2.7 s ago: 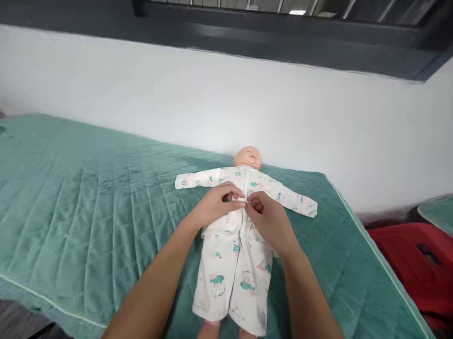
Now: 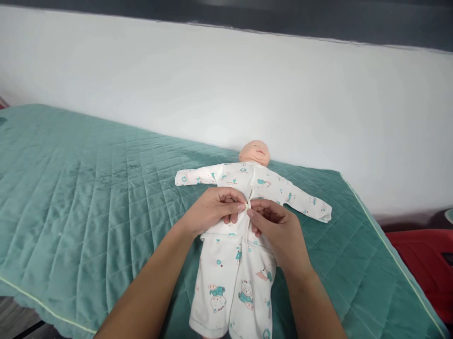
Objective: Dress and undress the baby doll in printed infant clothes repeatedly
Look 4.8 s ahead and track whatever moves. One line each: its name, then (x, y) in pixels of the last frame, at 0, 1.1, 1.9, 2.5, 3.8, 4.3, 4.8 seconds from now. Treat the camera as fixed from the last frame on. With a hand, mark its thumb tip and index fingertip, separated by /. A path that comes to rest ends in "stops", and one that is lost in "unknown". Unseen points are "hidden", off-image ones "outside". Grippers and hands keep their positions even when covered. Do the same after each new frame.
left hand: (247, 206)/(246, 210) (248, 206)/(243, 205) (250, 210)/(248, 211) (238, 211)/(247, 209) (241, 207)/(248, 206) (244, 214)/(249, 221) (227, 182)/(227, 183)
right hand: (248, 209)/(247, 205) (244, 212)/(246, 203) (251, 210)/(247, 202) (250, 210)/(247, 201) (254, 207)/(250, 201) (266, 204)/(259, 203) (269, 206)/(262, 194)

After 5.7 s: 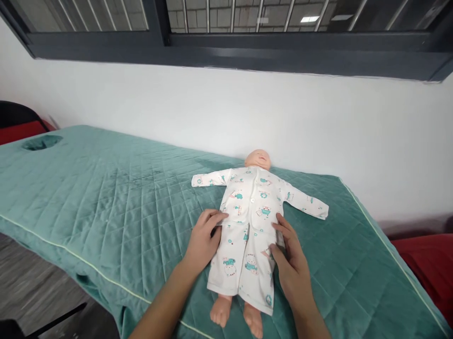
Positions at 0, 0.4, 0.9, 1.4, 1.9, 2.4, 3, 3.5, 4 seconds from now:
left hand: (217, 225)/(228, 215) (217, 230)/(225, 237) (200, 186)/(201, 173) (195, 181)/(198, 172) (192, 184)/(195, 176) (192, 183)/(194, 177) (192, 185)/(191, 176) (204, 275)/(207, 252) (209, 282)/(212, 281)
right hand: (274, 243)/(272, 227) (279, 240)/(275, 231) (282, 236)/(276, 237) (315, 215)/(316, 205) (317, 214)/(322, 204) (322, 210)/(331, 202) (317, 210)/(322, 203) (287, 290)/(292, 268) (241, 292)/(234, 283)

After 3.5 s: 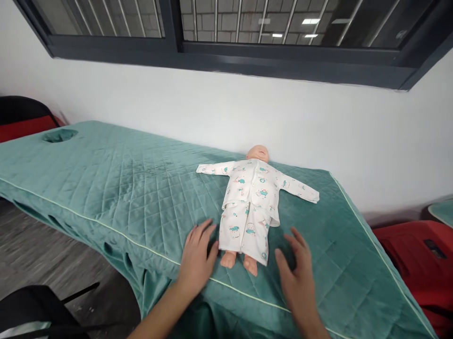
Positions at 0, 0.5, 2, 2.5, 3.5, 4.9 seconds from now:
left hand: (214, 242)/(217, 225) (218, 246)/(221, 246) (240, 249)/(248, 248) (234, 261)/(241, 259) (227, 258)/(227, 252) (238, 172)/(244, 177)
right hand: (279, 249)/(284, 235) (244, 251)/(239, 245) (265, 256)/(259, 253) (265, 274)/(259, 274) (254, 266)/(259, 272) (274, 181)/(270, 176)

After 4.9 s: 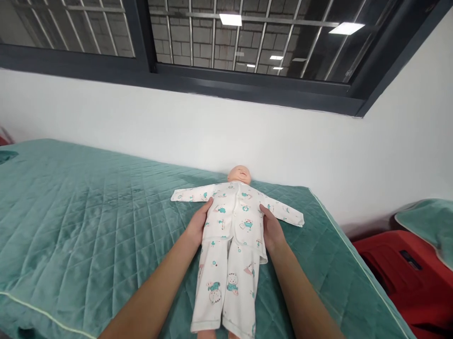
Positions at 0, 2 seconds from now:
white printed baby shirt: (235, 211) (244, 205)
left hand: (216, 199)/(225, 202) (198, 188)/(200, 186)
right hand: (257, 206)/(252, 200) (290, 209)/(292, 206)

